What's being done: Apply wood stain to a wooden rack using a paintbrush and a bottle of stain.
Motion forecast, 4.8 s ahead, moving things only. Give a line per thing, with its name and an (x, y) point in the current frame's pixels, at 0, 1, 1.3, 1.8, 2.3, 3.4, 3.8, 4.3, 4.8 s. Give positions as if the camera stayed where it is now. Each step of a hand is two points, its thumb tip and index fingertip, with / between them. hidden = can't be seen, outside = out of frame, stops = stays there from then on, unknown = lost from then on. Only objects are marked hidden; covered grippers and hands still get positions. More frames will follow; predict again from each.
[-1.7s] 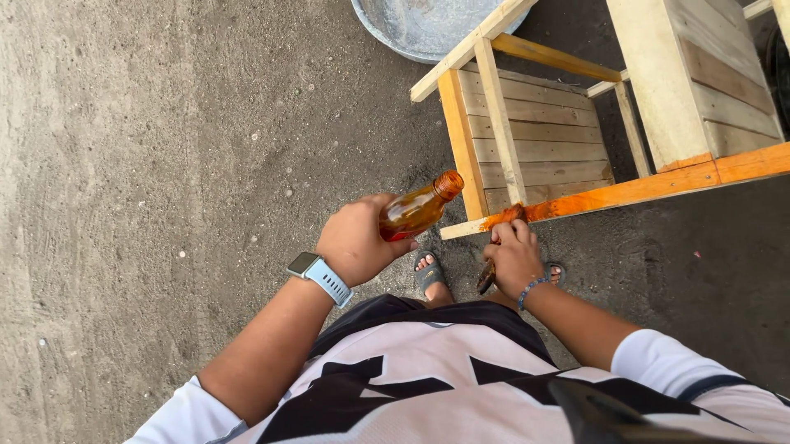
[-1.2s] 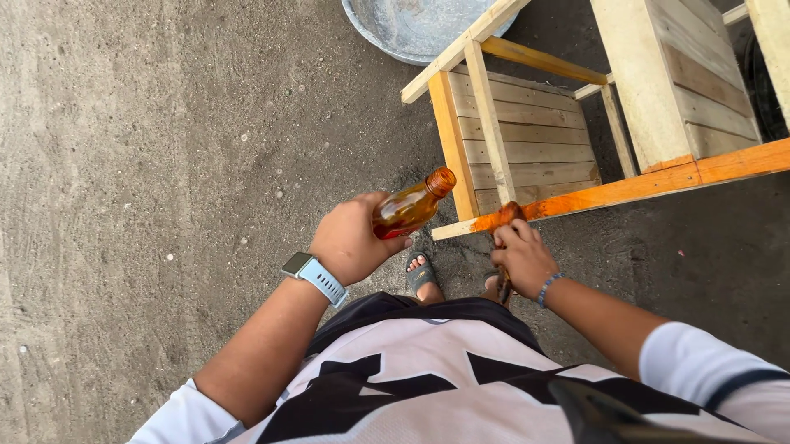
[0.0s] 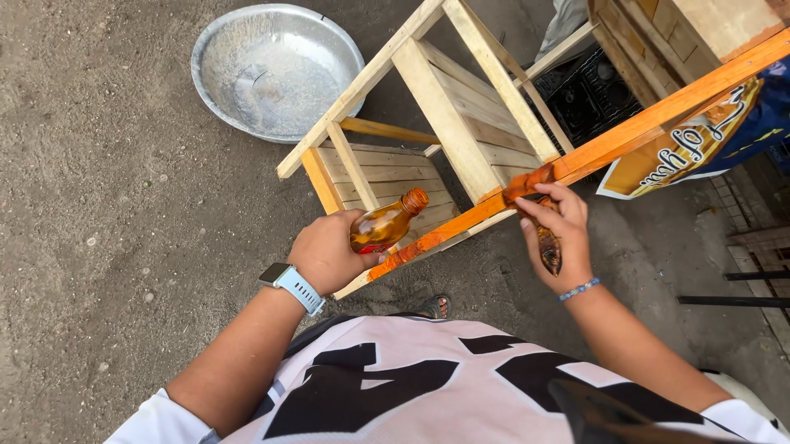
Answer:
amber glass stain bottle: (384, 226) (413, 204) (421, 213) (436, 201) (384, 174) (452, 179) (492, 169) (550, 167) (564, 162)
wooden-handled paintbrush: (539, 216) (508, 223) (506, 234) (534, 214) (516, 222) (541, 192) (660, 136) (780, 107) (698, 52)
left hand: (381, 261)/(367, 226) (384, 220)/(380, 211) (390, 240)/(385, 213) (417, 238)/(412, 200) (419, 201)/(416, 186) (445, 216)/(430, 177) (488, 209)/(468, 176) (567, 197)/(538, 168) (580, 195)/(550, 168)
right hand: (523, 222)/(520, 202) (525, 212)/(501, 204) (523, 220)/(500, 214) (558, 202)/(528, 201) (536, 212)/(515, 209) (575, 184)/(536, 186) (688, 132)/(649, 121) (764, 124)/(764, 91) (685, 70)/(675, 48)

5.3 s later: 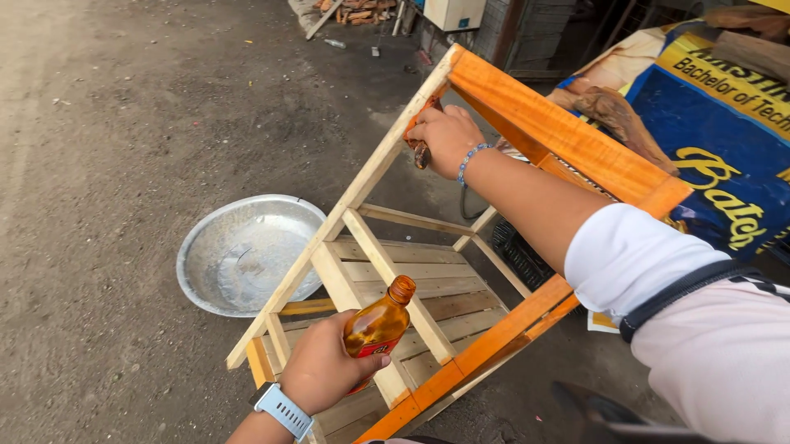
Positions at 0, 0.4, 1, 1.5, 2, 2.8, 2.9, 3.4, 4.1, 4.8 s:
amber glass stain bottle: (375, 328) (343, 328) (362, 334) (410, 333) (410, 338) (315, 369) (311, 369) (309, 358) (303, 359) (292, 363)
wooden-handled paintbrush: (423, 133) (429, 133) (428, 128) (594, 272) (556, 248) (399, 123) (387, 129) (452, 70) (394, 147) (384, 147)
left hand: (389, 362)/(368, 334) (359, 361)/(335, 334) (375, 370)/(355, 342) (419, 372)/(401, 340) (418, 378)/(401, 342) (332, 405)/(310, 376) (327, 405)/(306, 375) (322, 395)/(301, 362) (317, 394)/(295, 356) (307, 398)/(286, 369)
right hand: (428, 155)/(408, 139) (431, 155)/(419, 138) (430, 151)/(419, 135) (585, 292)/(572, 265) (547, 267)/(533, 242) (395, 139)/(385, 126) (388, 143)/(376, 130) (443, 86)/(438, 77) (391, 161)/(383, 151) (385, 163)/(374, 150)

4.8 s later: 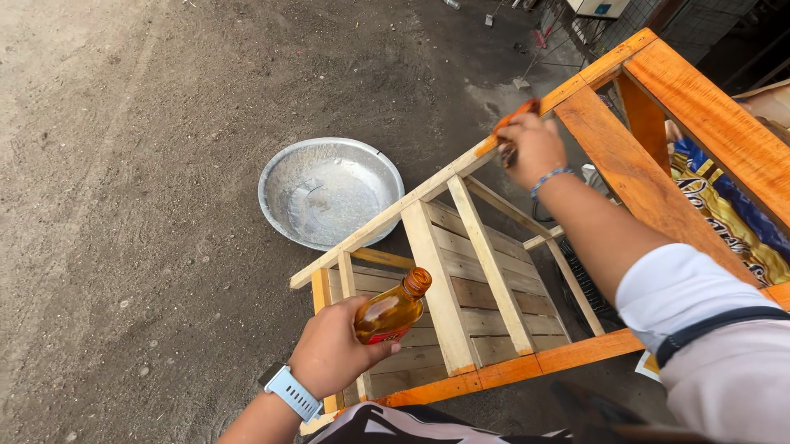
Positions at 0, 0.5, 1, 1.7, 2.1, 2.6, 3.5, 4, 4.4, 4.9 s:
amber glass stain bottle: (389, 314) (347, 313) (302, 307) (274, 297) (245, 310) (239, 310) (253, 316) (320, 301) (352, 307) (327, 311)
wooden-handled paintbrush: (512, 134) (539, 123) (424, 189) (399, 199) (429, 178) (428, 180) (376, 213) (430, 302) (450, 318) (420, 319)
left hand: (399, 351)/(380, 317) (360, 347)/(342, 315) (309, 341)/(297, 307) (279, 329)/(269, 296) (248, 340)/(240, 302) (244, 343)/(235, 305) (263, 351)/(250, 320) (317, 345)/(302, 312) (323, 341)/(318, 314) (297, 332)/(293, 318)
right hand: (508, 151)/(501, 134) (523, 132)/(520, 120) (424, 206)/(416, 189) (395, 218)/(389, 201) (418, 191)/(416, 175) (423, 192)/(417, 181) (369, 213)/(373, 197) (454, 295)/(424, 290) (469, 315)/(441, 308) (435, 311)/(409, 313)

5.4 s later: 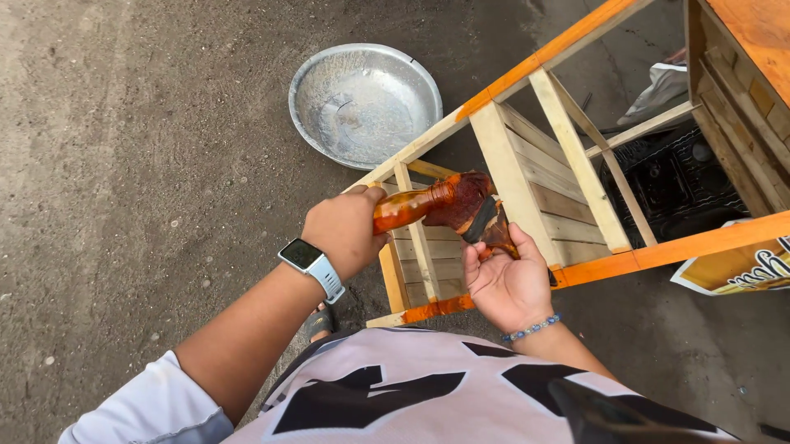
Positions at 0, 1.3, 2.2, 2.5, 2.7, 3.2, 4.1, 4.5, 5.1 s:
amber glass stain bottle: (397, 210) (319, 199) (321, 197) (320, 197) (315, 202) (324, 202) (337, 203) stops
wooden-handled paintbrush: (489, 224) (474, 118) (455, 138) (440, 154) (460, 138) (407, 174) (411, 182) (415, 173) (395, 183)
left hand: (385, 238)/(382, 201) (327, 223)/(314, 196) (331, 219)/(316, 193) (332, 217)/(317, 190) (326, 221)/(311, 196) (334, 218)/(321, 197) (344, 220)/(333, 197) (345, 218)/(334, 198) (350, 215)/(337, 196)
right hand: (513, 223)/(484, 225) (466, 132)/(461, 116) (448, 145)/(454, 129) (437, 173)/(430, 161) (449, 152)/(445, 143) (409, 193)/(401, 183) (409, 200)/(403, 193) (411, 187)/(406, 182) (399, 204)/(387, 193)

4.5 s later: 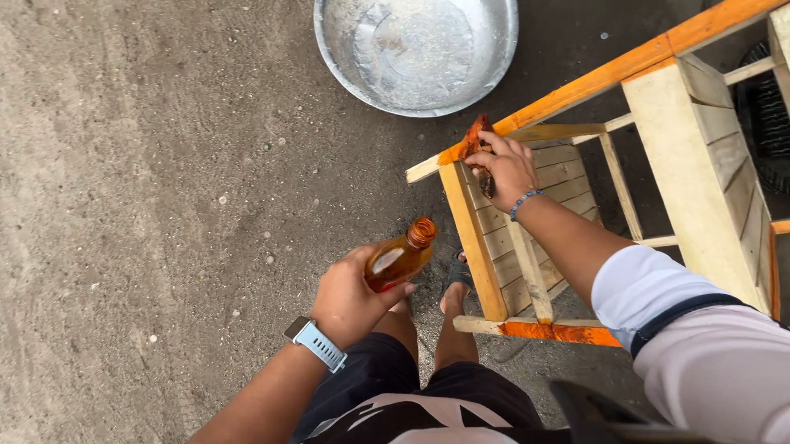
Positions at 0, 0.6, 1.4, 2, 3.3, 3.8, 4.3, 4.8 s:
amber glass stain bottle: (397, 261) (399, 252) (391, 258) (367, 260) (498, 386) (537, 442) (530, 397) (524, 378)
wooden-handled paintbrush: (480, 153) (451, 161) (483, 155) (480, 149) (644, 415) (639, 436) (663, 420) (743, 442)
left hand: (413, 289)/(393, 249) (417, 276)/(395, 238) (414, 279)/(388, 242) (390, 280)/(363, 244) (477, 427)/(466, 383) outside/(488, 425) (499, 431)/(499, 380) (495, 417)/(496, 360)
right hand: (476, 174)/(468, 165) (458, 188)/(443, 175) (480, 176)/(471, 167) (481, 172)/(471, 163) (689, 434)/(631, 387) outside/(622, 413) (711, 439)/(652, 402) outside/(744, 422)

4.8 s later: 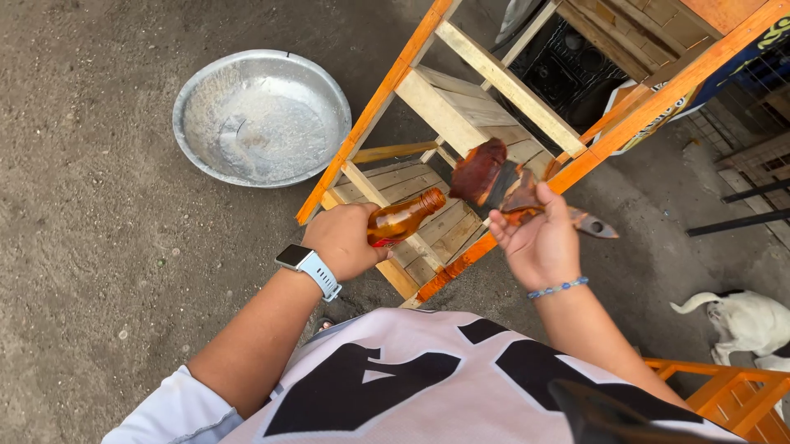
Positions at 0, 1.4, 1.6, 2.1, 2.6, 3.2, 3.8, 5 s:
amber glass stain bottle: (397, 221) (443, 170) (453, 155) (451, 153) (446, 158) (440, 167) stops
wooden-handled paintbrush: (520, 194) (478, 28) (483, 25) (480, 25) outside outside outside outside
left hand: (392, 256)/(379, 223) (460, 192)/(430, 170) (474, 179)/(443, 161) (473, 175)/(442, 157) (468, 178)/(438, 162) (463, 188)/(431, 170) stops
right hand: (545, 185)/(518, 187) (485, 9)/(475, 25) (489, 8)/(479, 24) (490, 5)/(479, 18) outside outside outside outside

